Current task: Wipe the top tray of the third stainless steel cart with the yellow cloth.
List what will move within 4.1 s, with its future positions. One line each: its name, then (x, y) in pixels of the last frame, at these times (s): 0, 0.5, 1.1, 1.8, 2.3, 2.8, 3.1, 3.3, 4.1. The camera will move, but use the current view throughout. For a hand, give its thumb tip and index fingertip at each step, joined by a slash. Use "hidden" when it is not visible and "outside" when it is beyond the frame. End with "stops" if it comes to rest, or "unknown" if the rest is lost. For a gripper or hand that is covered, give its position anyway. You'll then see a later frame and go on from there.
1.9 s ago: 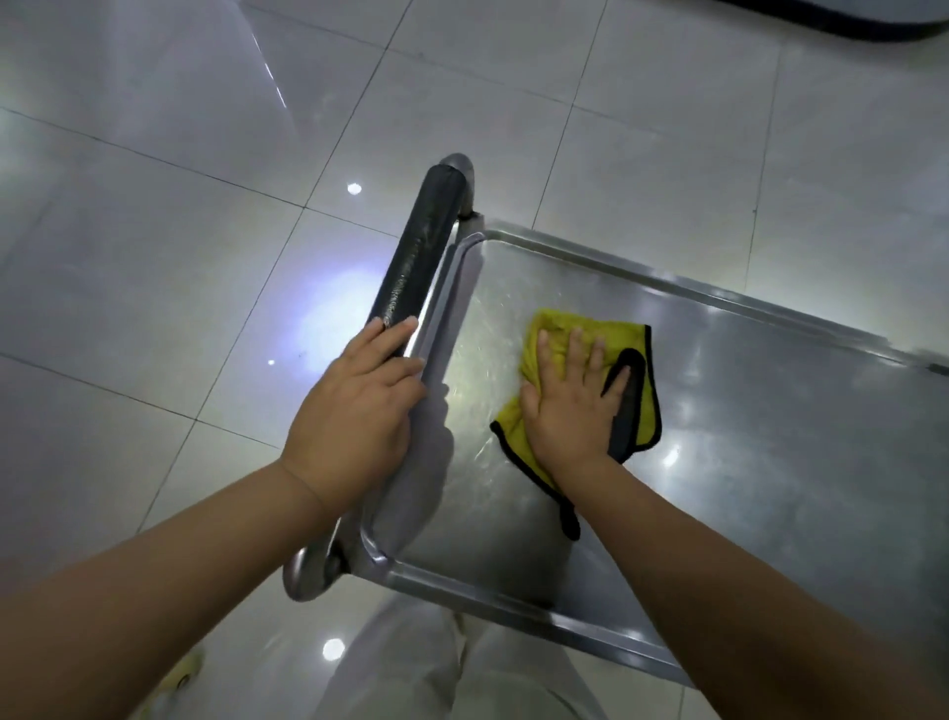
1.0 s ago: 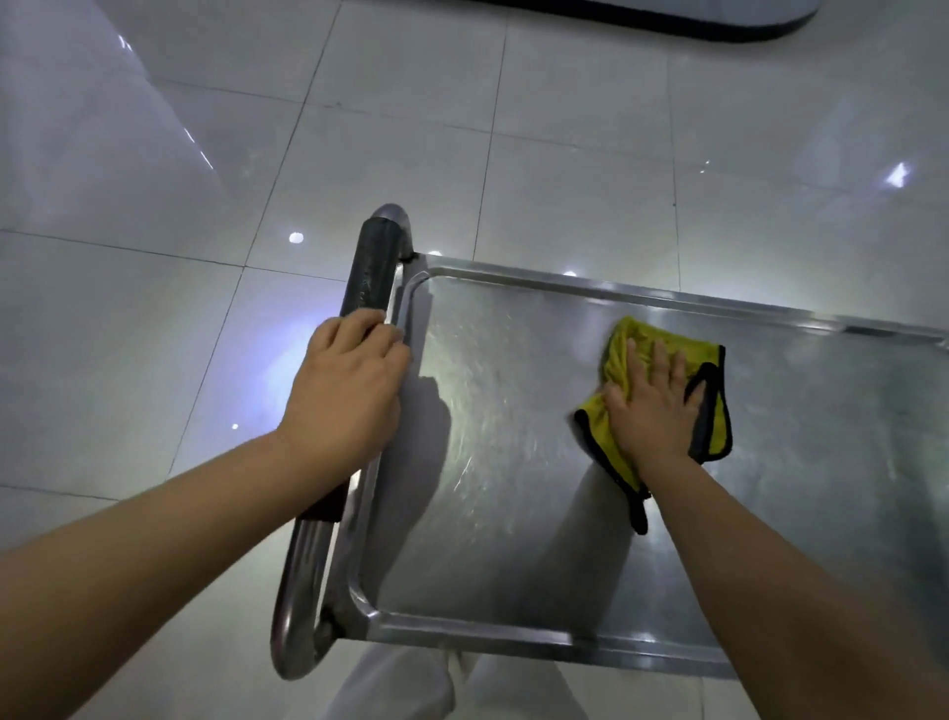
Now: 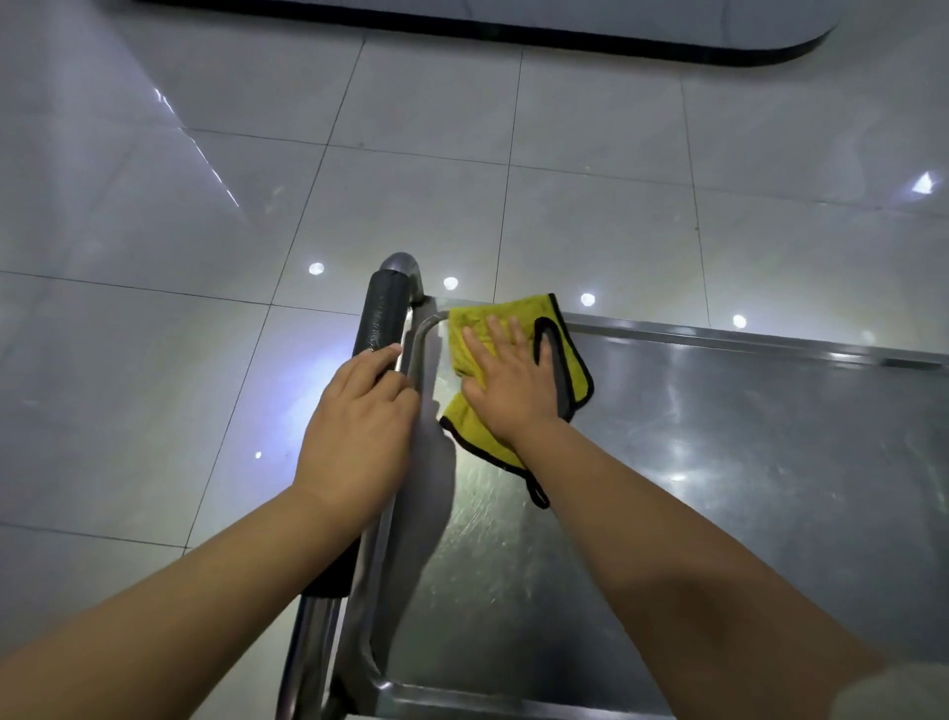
yellow cloth with black trim: (515, 379) (705, 405) (483, 356) (788, 399) outside (766, 445) (759, 479) (866, 498) (820, 557)
left hand: (394, 414)/(401, 410) (400, 444)/(401, 418) (390, 439)/(390, 426) (664, 506)/(665, 422) (702, 524)/(707, 425) (691, 522)/(671, 423) (684, 525)/(651, 426) (688, 526)/(657, 428) (693, 531)/(658, 430)
right hand: (465, 374)/(466, 326) (660, 382)/(688, 342) (430, 359)/(430, 315) (742, 383)/(747, 336) outside (722, 440)/(714, 385) (718, 491)/(703, 437) (815, 490)/(814, 433) (761, 537)/(775, 485)

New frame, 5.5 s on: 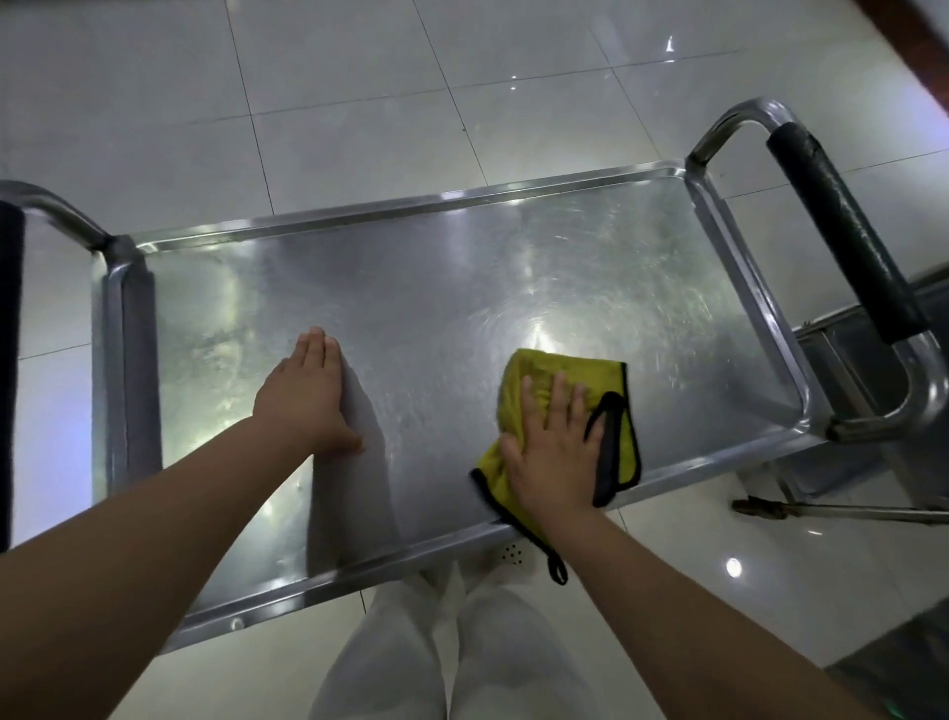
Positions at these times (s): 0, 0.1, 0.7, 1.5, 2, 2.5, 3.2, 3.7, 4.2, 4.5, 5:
yellow cloth with black trim: (564, 438) (506, 445) (492, 472) (831, 394) (699, 391) (676, 360) (567, 320) (693, 290) (591, 266) (546, 254) (659, 228)
left hand: (369, 440)/(329, 326) (365, 440)/(324, 327) (354, 451)/(317, 337) (613, 428)/(573, 331) (586, 426)/(554, 325) (532, 429)/(500, 323) (513, 420)/(485, 321) (508, 407)/(484, 323) (486, 346)/(479, 261) (483, 341)/(476, 257) (492, 339)/(481, 258)
right hand: (505, 432)/(530, 377) (448, 450)/(466, 391) (452, 515)/(439, 448) (793, 402)/(796, 345) (655, 411)/(652, 361) (643, 380)/(630, 329) (520, 330)/(518, 279) (649, 284)/(657, 242) (545, 272)/(544, 225) (520, 269)/(497, 230) (617, 223)/(627, 181)

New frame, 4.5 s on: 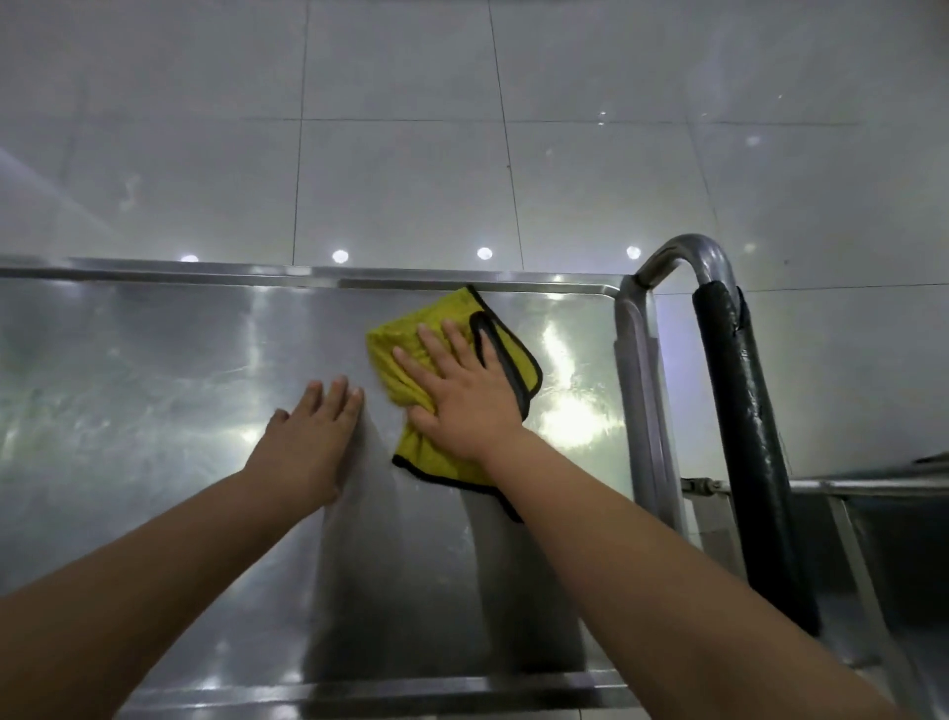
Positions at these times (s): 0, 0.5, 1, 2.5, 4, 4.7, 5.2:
yellow cloth with black trim: (452, 386) (602, 381) (415, 328) (611, 688) (92, 687) outside outside
left hand: (340, 481)/(361, 377) (350, 482)/(365, 380) (326, 459)/(352, 375) (342, 505)/(358, 397) outside outside outside
right hand: (410, 401)/(400, 346) (550, 365)/(577, 315) (365, 350)/(353, 294) (546, 692)/(588, 623) (63, 704)/(20, 661) outside outside

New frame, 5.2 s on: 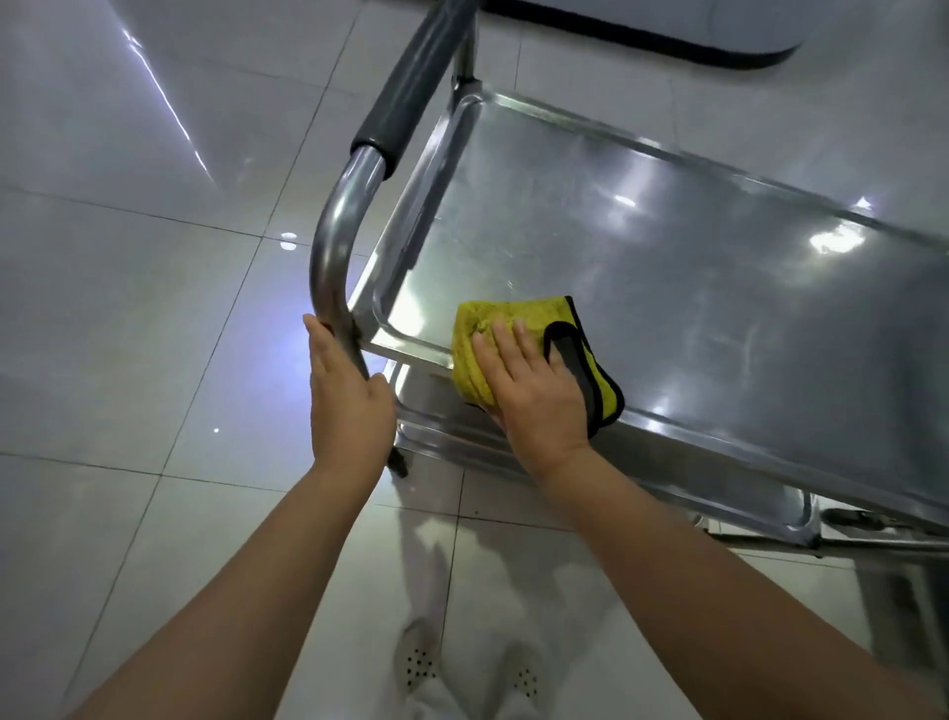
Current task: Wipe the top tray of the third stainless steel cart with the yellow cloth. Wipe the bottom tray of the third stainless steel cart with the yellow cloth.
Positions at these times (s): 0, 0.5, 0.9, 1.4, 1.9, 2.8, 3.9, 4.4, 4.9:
yellow cloth with black trim: (534, 364) (718, 447) (603, 512) (466, 412) (465, 400) (474, 319) (520, 356) (533, 351) (536, 441)
left hand: (368, 374)/(303, 312) (449, 445)/(387, 396) (442, 450)/(440, 415) (407, 470)/(419, 456) (409, 446)/(426, 435) (413, 441)/(426, 430) (472, 443)/(460, 436) (471, 440)/(458, 430) (486, 453)/(492, 437)
right hand: (495, 408)/(487, 337) (675, 474)/(688, 422) (594, 512)/(600, 481) (450, 424)/(460, 396) (454, 411)/(447, 376) (458, 317)/(455, 301) (506, 352)/(501, 334) (517, 345)/(513, 324) (527, 447)/(515, 422)

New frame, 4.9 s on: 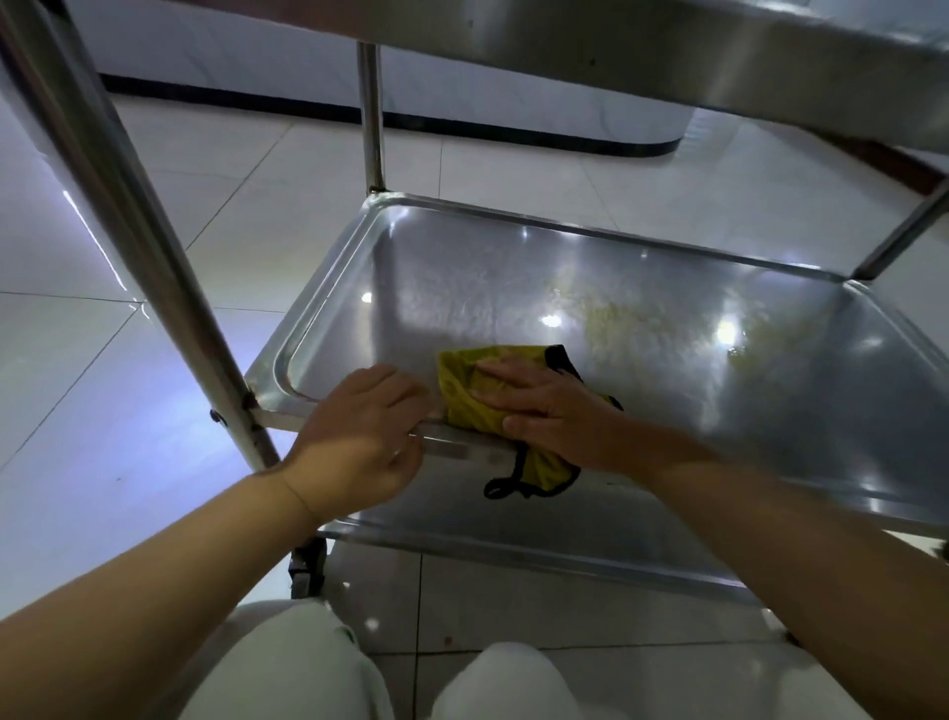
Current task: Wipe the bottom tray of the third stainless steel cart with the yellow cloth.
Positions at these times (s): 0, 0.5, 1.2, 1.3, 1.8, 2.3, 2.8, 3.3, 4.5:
yellow cloth with black trim: (515, 408) (552, 299) (540, 354) (539, 376) (597, 363) (556, 391) (573, 286) (559, 315) (607, 282)
left hand: (418, 434)/(428, 408) (485, 395)/(469, 307) (449, 398)/(439, 302) (447, 401)/(435, 306) (423, 392)/(416, 307) (503, 364)/(488, 298) (466, 354)/(461, 288) (417, 331)/(422, 275) (480, 358)/(472, 295)
right hand: (499, 418)/(471, 383) (537, 297)/(524, 274) (516, 355)/(498, 324) (519, 381)/(497, 349) (572, 364)/(554, 331) (531, 388)/(509, 357) (554, 279)/(542, 263) (538, 313)/(525, 287) (584, 274)/(576, 265)

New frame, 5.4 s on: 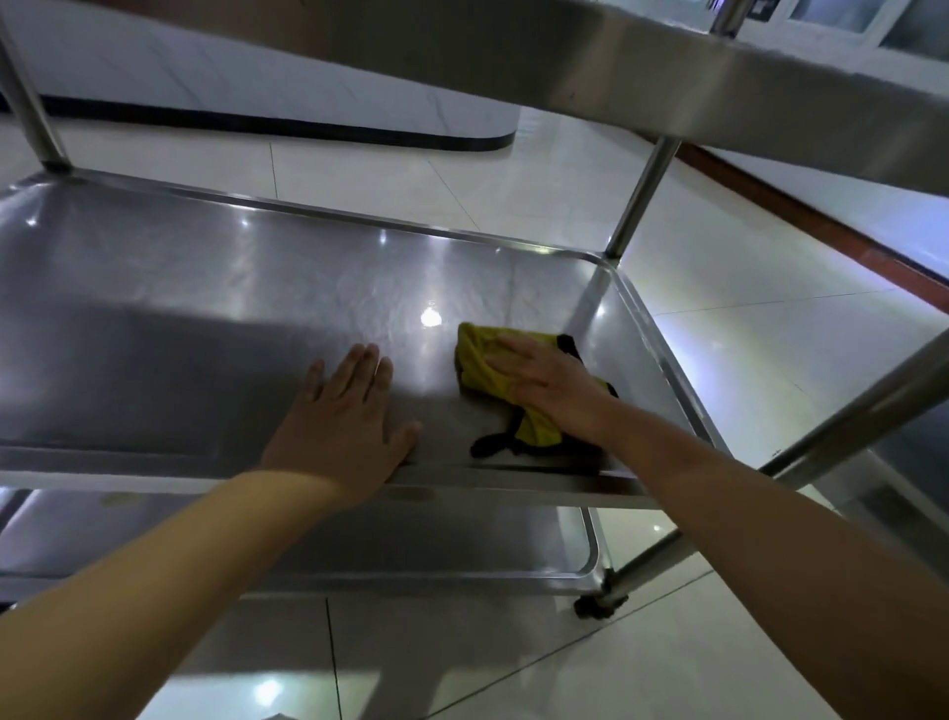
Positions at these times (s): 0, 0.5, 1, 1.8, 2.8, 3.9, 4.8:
yellow cloth with black trim: (523, 383) (536, 290) (575, 416) (587, 305) (643, 353) (787, 458) (604, 457)
left hand: (417, 412)/(387, 347) (433, 415)/(421, 344) (447, 427)/(422, 361) (464, 434)/(438, 357) (506, 452)/(464, 373) (565, 447)/(535, 383) (397, 440)/(381, 415)
right hand: (504, 384)/(485, 350) (510, 284)/(506, 270) (552, 428)/(538, 381) (562, 296)/(556, 286) (621, 345)/(608, 325) (768, 430)/(745, 443) (576, 446)/(563, 408)

